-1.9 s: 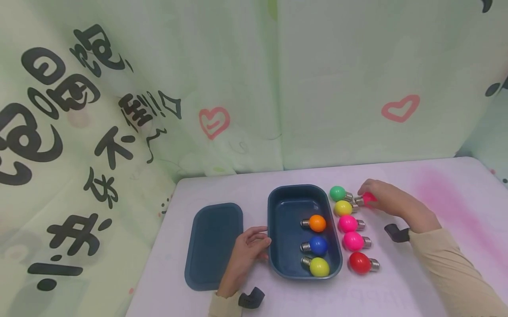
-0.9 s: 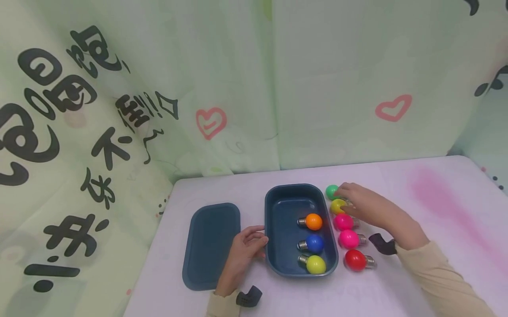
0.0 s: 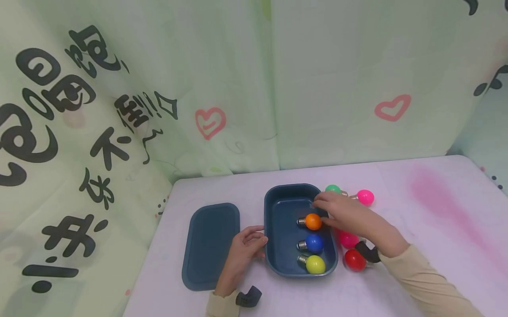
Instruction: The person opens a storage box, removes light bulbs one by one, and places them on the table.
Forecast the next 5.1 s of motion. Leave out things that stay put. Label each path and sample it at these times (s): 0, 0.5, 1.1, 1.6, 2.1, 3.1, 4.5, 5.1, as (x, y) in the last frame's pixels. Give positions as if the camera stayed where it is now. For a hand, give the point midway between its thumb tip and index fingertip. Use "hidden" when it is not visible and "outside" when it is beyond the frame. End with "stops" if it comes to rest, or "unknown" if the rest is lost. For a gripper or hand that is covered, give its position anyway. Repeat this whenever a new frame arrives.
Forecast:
orange light bulb: (311, 222) (311, 221) (308, 221) (307, 218) (314, 212) (343, 203) (369, 210) (369, 213)
right hand: (323, 216) (315, 218) (312, 221) (312, 219) (320, 216) (347, 208) (370, 215) (370, 218)

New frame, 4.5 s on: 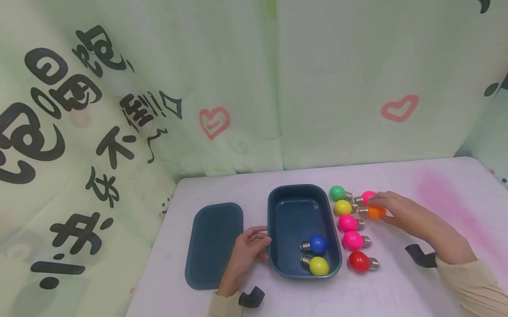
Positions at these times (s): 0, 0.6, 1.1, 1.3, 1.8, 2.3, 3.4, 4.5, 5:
blue light bulb: (316, 245) (316, 245) (316, 245) (316, 245) (316, 245) (316, 245) (313, 244) (314, 235) (326, 226)
right hand: (375, 217) (375, 220) (375, 218) (370, 217) (357, 220) (343, 225) (316, 239) (318, 237) (331, 229)

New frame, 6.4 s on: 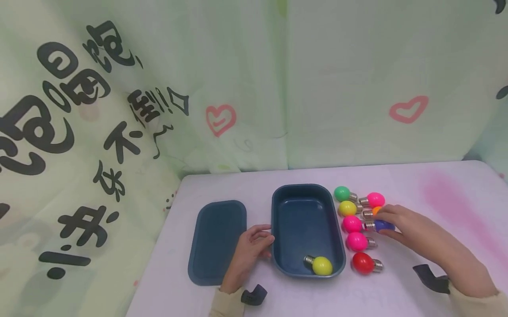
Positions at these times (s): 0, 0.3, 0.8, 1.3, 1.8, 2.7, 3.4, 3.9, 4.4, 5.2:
yellow light bulb: (320, 265) (320, 265) (320, 265) (320, 265) (320, 265) (320, 265) (320, 265) (319, 264) (316, 259) (321, 248)
right hand: (381, 231) (385, 234) (386, 235) (384, 237) (373, 234) (345, 242) (325, 253) (319, 260) (318, 263) (322, 253)

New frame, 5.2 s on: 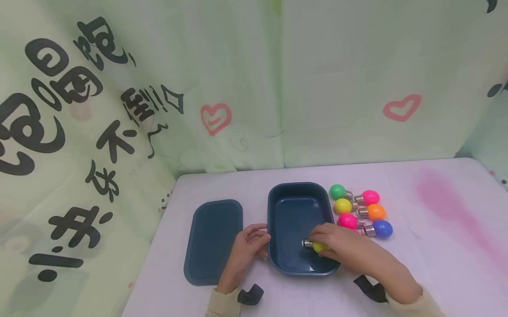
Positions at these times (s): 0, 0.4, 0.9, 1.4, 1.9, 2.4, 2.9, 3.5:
yellow light bulb: (317, 246) (329, 239) (347, 235) (367, 239) (380, 243) (387, 247) stops
right hand: (318, 251) (331, 245) (347, 241) (364, 247) (376, 250) (383, 251) (384, 257) (382, 256)

